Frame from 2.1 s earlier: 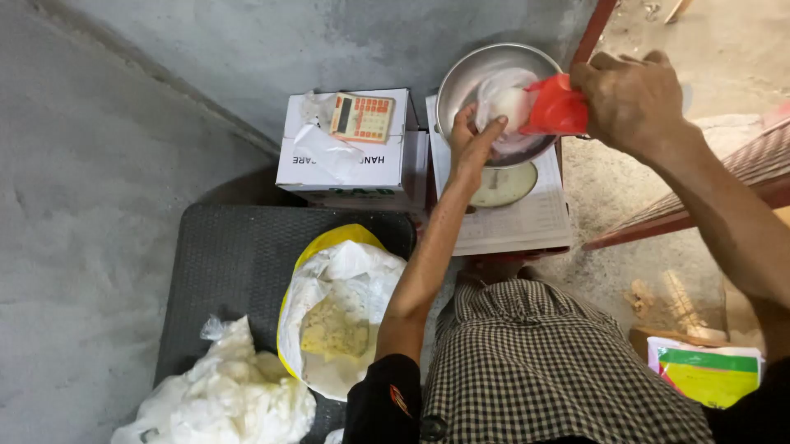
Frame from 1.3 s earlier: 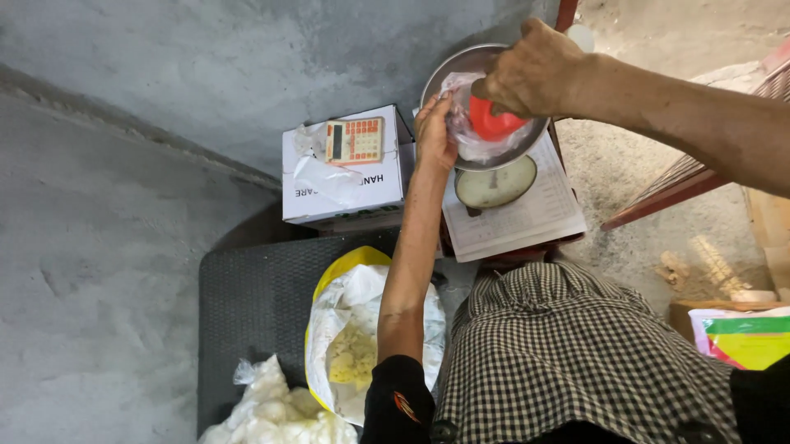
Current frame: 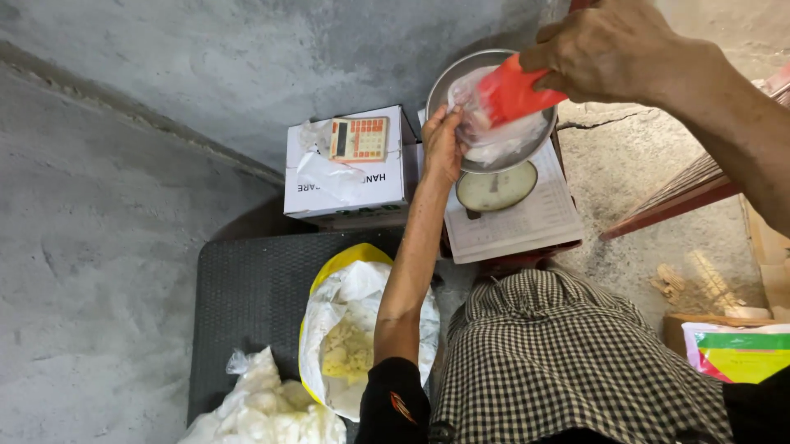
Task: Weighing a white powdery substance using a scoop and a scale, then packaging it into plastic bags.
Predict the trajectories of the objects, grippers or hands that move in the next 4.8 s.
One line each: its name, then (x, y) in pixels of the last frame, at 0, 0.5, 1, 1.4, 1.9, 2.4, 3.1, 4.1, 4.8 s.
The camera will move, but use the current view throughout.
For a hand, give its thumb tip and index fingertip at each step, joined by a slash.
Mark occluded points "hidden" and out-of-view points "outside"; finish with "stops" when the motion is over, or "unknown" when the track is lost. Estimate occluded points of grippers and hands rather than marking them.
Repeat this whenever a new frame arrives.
red plastic scoop: (516, 90) (499, 93) (517, 88) (524, 89) (513, 98) (374, 262) (324, 348) stops
clear plastic bag of white powder: (494, 121) (484, 104) (489, 106) (475, 107) (475, 107) (475, 107) (475, 107) (475, 107) (480, 118)
left hand: (460, 107)/(462, 102) (447, 64)/(451, 51) (441, 99)/(441, 91) (422, 145)/(422, 134) (466, 177)/(462, 164) (349, 307)/(336, 301) (308, 365)/(312, 345) (343, 293)/(340, 282) (415, 114)/(427, 113)
right hand: (539, 80)/(525, 68) (523, 84)/(516, 80) (537, 88)/(534, 65) (561, 97)/(572, 69) (573, 124)/(583, 112) (391, 247)/(393, 231) (307, 359)/(301, 352) (361, 276)/(352, 267) (460, 105)/(458, 105)

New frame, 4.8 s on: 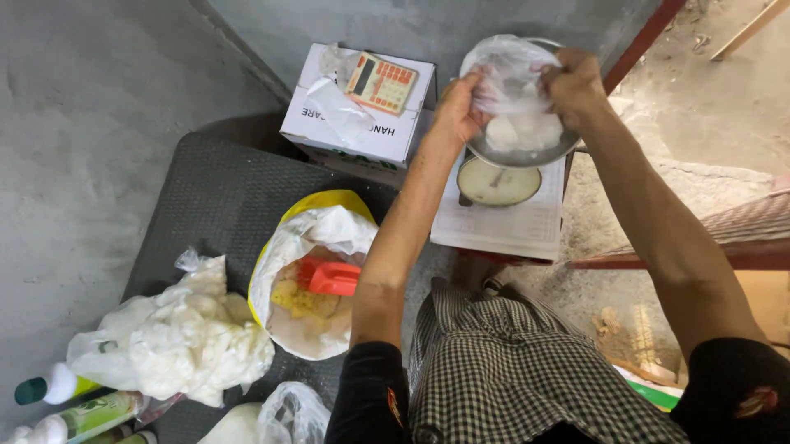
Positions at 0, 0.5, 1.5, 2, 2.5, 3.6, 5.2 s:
clear plastic bag of white powder: (516, 96) (536, 66) (549, 96) (556, 93) (546, 98) (545, 91) (526, 91)
left hand: (483, 68)/(495, 71) (506, 43)/(512, 47) (478, 134)/(493, 108) (480, 122)/(495, 109) (563, 76)/(553, 56) (558, 123)/(536, 36) (477, 72)/(484, 68)
right hand: (540, 73)/(535, 72) outside/(575, 5) (565, 95)/(561, 67) (585, 54)/(591, 37) (549, 89)/(568, 69) (524, 121)/(534, 78) (592, 36)/(582, 42)

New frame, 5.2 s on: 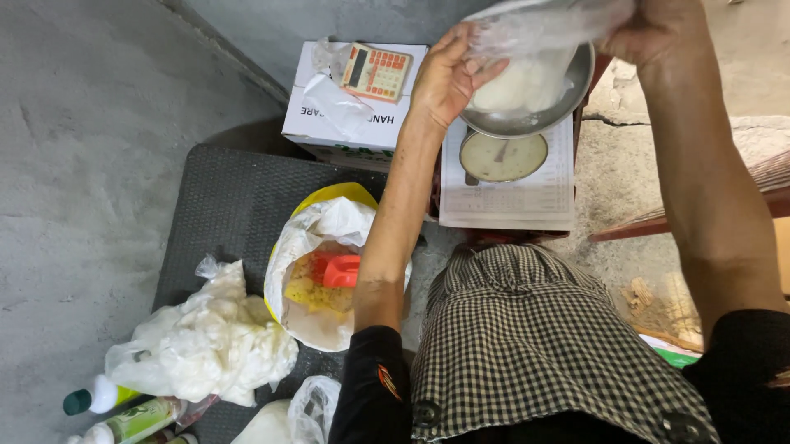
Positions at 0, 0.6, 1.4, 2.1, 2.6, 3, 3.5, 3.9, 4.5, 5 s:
clear plastic bag of white powder: (528, 59) (529, 62) (531, 63) (524, 59) (527, 78) (518, 79) (521, 80) (532, 76) hidden hidden
left hand: (468, 33)/(475, 29) (472, 41)/(483, 31) (492, 80)/(498, 48) (459, 45)/(469, 40) (470, 54)/(485, 52) (481, 69)/(471, 61) (495, 87)/(475, 68) (491, 79)/(475, 63) (354, 223)/(351, 206) (273, 291)/(243, 282)
right hand: outside (586, 9)/(582, 8) (565, 23)/(562, 11) outside (548, 44)/(553, 46) (551, 47)/(539, 42) (568, 94)/(547, 98) (576, 74)/(568, 55) (383, 223)/(379, 216) (354, 273)/(350, 255)

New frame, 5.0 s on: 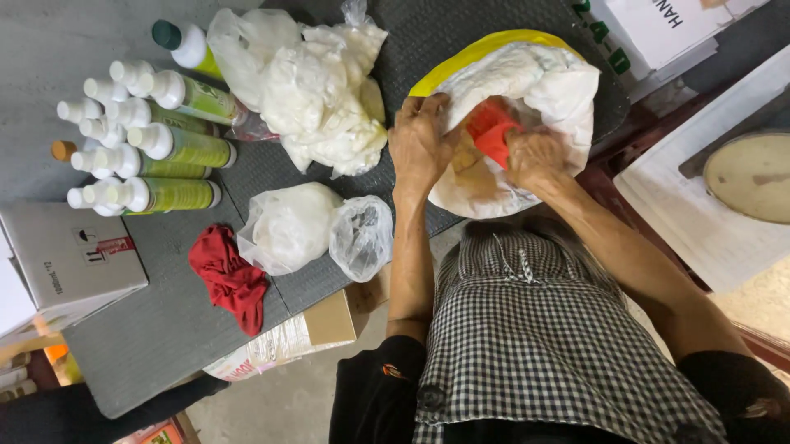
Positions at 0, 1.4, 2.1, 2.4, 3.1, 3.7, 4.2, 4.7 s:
red plastic scoop: (494, 131) (486, 125) (638, 199) outside outside outside hidden hidden
left hand: (460, 130)/(444, 93) (464, 115)/(459, 97) (580, 75)/(583, 55) outside outside outside outside (636, 159)/(630, 154)
right hand: (501, 165)/(514, 144) (498, 153)/(503, 142) (638, 233)/(660, 223) outside outside outside outside unknown

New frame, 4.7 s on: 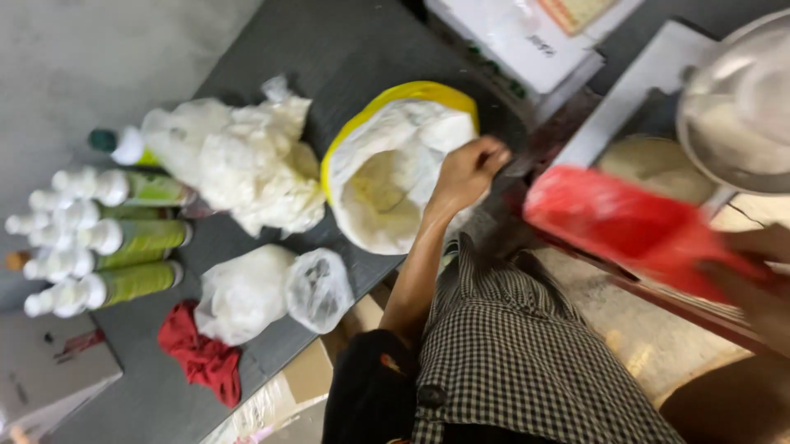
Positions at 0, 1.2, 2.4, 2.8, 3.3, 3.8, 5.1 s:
clear plastic bag of white powder: (753, 109) (753, 109) outside outside outside outside outside
left hand: (505, 152)/(501, 150) (541, 168)/(545, 142) outside outside (785, 133)/outside outside (751, 162)/(760, 140)

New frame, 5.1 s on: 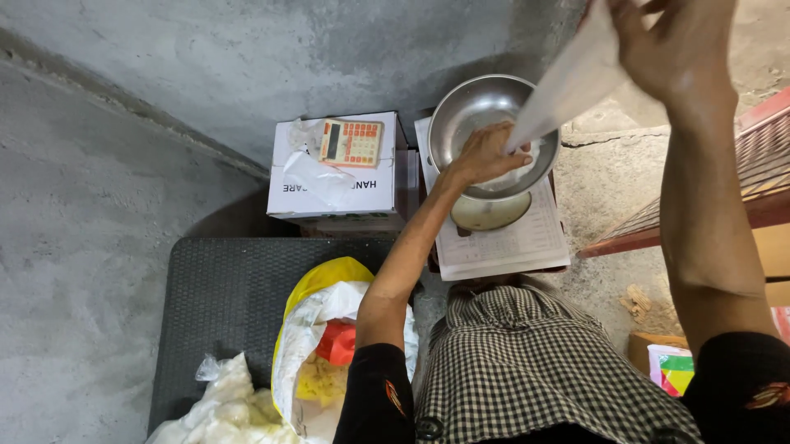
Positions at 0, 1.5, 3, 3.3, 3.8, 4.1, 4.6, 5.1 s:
clear plastic bag of white powder: (562, 89) (501, 150) (503, 141) (502, 145) (505, 129) (503, 127) (507, 127) (498, 139)
left hand: (526, 163)/(520, 149) (507, 148)/(503, 140) (484, 147)/(488, 137) (483, 152)/(487, 137) (489, 143)/(492, 137) (489, 142)/(492, 141) (495, 150)/(493, 140) (496, 146)/(501, 142)

